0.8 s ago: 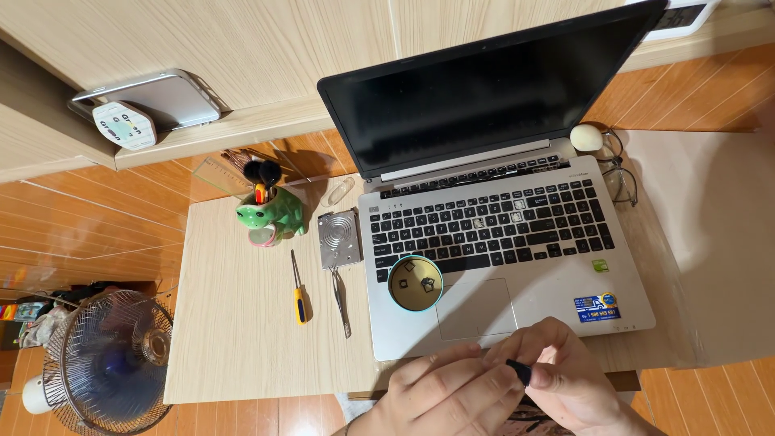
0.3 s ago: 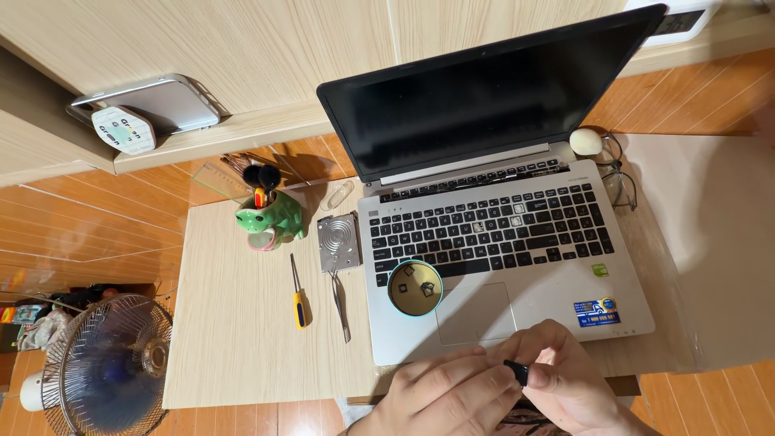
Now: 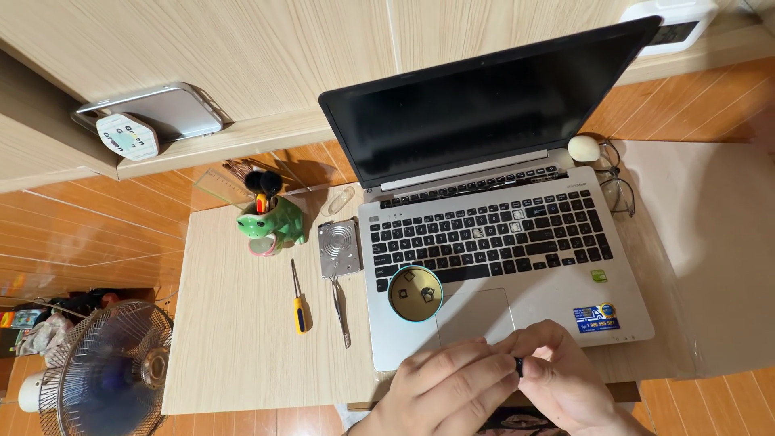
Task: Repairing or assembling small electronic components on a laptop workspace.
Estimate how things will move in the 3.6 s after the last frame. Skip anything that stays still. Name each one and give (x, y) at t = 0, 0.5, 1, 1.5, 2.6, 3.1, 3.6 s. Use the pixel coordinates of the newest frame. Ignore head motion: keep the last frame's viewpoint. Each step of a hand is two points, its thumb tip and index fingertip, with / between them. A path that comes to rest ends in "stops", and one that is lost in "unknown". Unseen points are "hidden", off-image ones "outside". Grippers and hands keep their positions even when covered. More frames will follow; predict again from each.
small black keycap: (518, 366) (499, 301) (486, 290) (479, 282) (476, 287) (482, 293) (474, 302)
left hand: (494, 396)/(509, 370) (490, 332)/(494, 311) (472, 297)/(478, 285) (470, 285)/(468, 282) (461, 307)/(463, 291) (463, 296)/(466, 282) (467, 305)/(460, 287)
right hand: (532, 364)/(522, 350) (514, 312)/(501, 300) (501, 299)/(495, 283) (484, 290)/(485, 280) (494, 286)/(485, 294) (491, 290)/(488, 290) (482, 306)/(479, 300)

